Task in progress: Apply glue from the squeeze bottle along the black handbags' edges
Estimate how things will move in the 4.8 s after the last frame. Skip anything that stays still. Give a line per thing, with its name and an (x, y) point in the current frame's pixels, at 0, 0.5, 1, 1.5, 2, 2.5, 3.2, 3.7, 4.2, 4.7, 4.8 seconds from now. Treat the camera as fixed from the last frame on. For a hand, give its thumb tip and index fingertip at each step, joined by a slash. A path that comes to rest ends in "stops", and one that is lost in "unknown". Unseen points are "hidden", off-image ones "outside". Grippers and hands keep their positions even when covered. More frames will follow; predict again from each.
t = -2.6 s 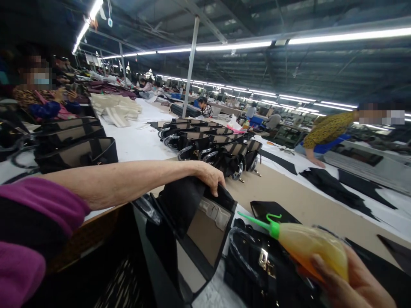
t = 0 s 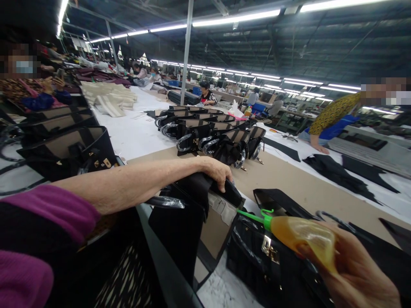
glue squeeze bottle with green nozzle: (302, 241) (298, 247) (293, 259) (288, 272) (271, 291) (259, 293) (248, 243) (231, 222) (228, 229) (227, 235) (227, 237)
black handbag with tan lining: (193, 227) (196, 231) (196, 234) (198, 233) (198, 233) (195, 230) (165, 228) (162, 230) (159, 235) (158, 237) (157, 238)
left hand: (221, 192)/(228, 193) (222, 194)/(230, 196) (223, 198)/(231, 201) (223, 199)/(232, 201) (223, 202)/(231, 205) (216, 204)/(223, 212) (182, 200)/(189, 204) (178, 201)/(186, 205) (175, 204)/(184, 208) (173, 209)/(183, 212) (173, 210)/(183, 213)

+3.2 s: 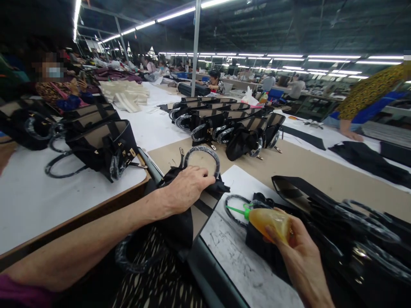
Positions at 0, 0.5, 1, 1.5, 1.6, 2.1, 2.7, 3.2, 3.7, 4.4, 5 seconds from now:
glue squeeze bottle with green nozzle: (268, 223) (249, 204) (246, 211) (246, 216) (246, 217) (245, 227) (238, 242) (232, 255) (229, 271) (232, 268) (234, 234)
black handbag with tan lining: (189, 205) (187, 207) (184, 211) (184, 212) (183, 214) (182, 214) (180, 215) (182, 214) (183, 214) stops
left hand: (203, 182)/(209, 187) (199, 183)/(206, 187) (197, 185)/(205, 190) (195, 190)/(204, 193) (195, 191)/(204, 194) (195, 192)/(204, 195) (195, 193)/(203, 195) (195, 194)/(203, 195) (194, 193)/(203, 193) (193, 191)/(205, 188) (198, 187)/(206, 184)
right hand: (269, 226)/(274, 213) (247, 206)/(255, 199) (245, 209)/(251, 205) (245, 216)/(251, 210) (244, 219)/(251, 211) (244, 226)/(249, 219) (237, 241)/(243, 233) (231, 256)/(235, 248) (230, 273)/(234, 259) (232, 266)/(236, 257) (242, 244)/(237, 224)

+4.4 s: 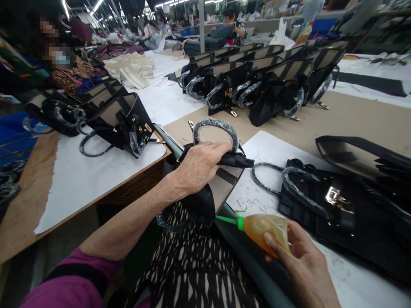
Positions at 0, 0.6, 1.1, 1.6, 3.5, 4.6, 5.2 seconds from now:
glue squeeze bottle with green nozzle: (265, 233) (267, 202) (338, 206) outside outside outside outside
black handbag with tan lining: (209, 181) (208, 181) (210, 179) (203, 158) (281, 187) (304, 206) (291, 194)
left hand: (215, 160)/(229, 155) (221, 155)/(230, 151) (223, 152)/(231, 151) (222, 122)/(233, 121) (285, 247)/(271, 236) (306, 168)/(292, 133) (283, 154)/(289, 144)
right hand: (265, 232)/(267, 223) (276, 212)/(270, 192) unknown

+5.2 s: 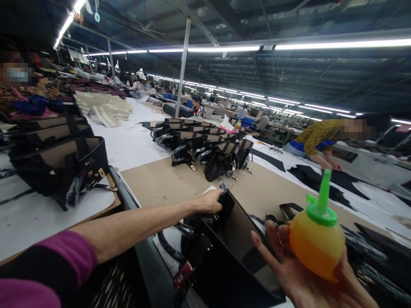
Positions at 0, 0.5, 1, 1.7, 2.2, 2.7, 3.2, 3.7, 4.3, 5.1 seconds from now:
glue squeeze bottle with green nozzle: (317, 240) (344, 258) (336, 286) (293, 250) (291, 250) (285, 260) (284, 260) (280, 272) (281, 271) (264, 302)
black handbag with tan lining: (228, 252) (236, 252) (191, 245) (192, 253) (191, 254) (190, 254) (190, 253) (191, 252) (190, 252) (191, 247)
left hand: (222, 211)/(226, 202) (236, 196)/(238, 194) (225, 212)/(227, 210) (224, 223)/(227, 220) (224, 224)/(226, 222) (223, 223)/(229, 220) (222, 224)/(230, 221) (223, 223)/(232, 221) (222, 223)/(229, 219) (222, 222)/(228, 217)
right hand: (336, 238)/(301, 222) (365, 256)/(315, 235) (340, 294)/(337, 265) (290, 254)/(300, 239) (288, 254)/(297, 241) (284, 262)/(291, 247) (282, 260)/(290, 248) (278, 272)/(285, 259) (278, 272)/(286, 259) (263, 304)/(267, 288)

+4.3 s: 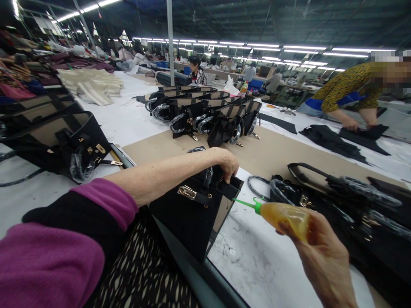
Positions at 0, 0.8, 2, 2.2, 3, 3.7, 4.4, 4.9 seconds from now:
glue squeeze bottle with green nozzle: (284, 220) (266, 244) (273, 256) (292, 241) (265, 205) (259, 212) (259, 218) (259, 226)
black handbag with tan lining: (196, 210) (197, 206) (201, 194) (214, 155) (198, 175) (192, 183) (194, 185) (194, 188)
left hand: (225, 184)/(233, 181) (225, 183)/(232, 179) (229, 170)/(233, 170) (239, 148)/(246, 149) (211, 178)/(224, 175) (210, 190)/(217, 185) stops
right hand: (281, 221)/(291, 210) (265, 245)/(270, 233) (276, 252)/(271, 240) (293, 239)/(290, 226) (261, 204)/(270, 197) (259, 210)/(263, 205) (260, 214)/(261, 210) (262, 221)/(259, 215)

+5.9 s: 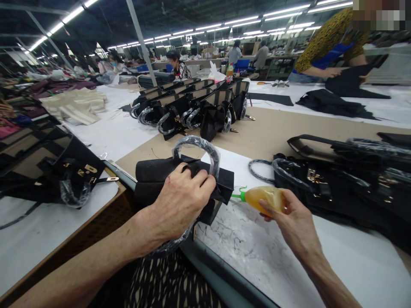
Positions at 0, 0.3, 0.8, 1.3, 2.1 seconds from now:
glue squeeze bottle with green nozzle: (263, 200) (262, 210) (267, 226) (268, 224) (270, 234)
right hand: (261, 199)/(268, 194) (261, 204)/(262, 201) (269, 220)/(265, 215) (269, 216)/(263, 212) (270, 225)/(267, 220)

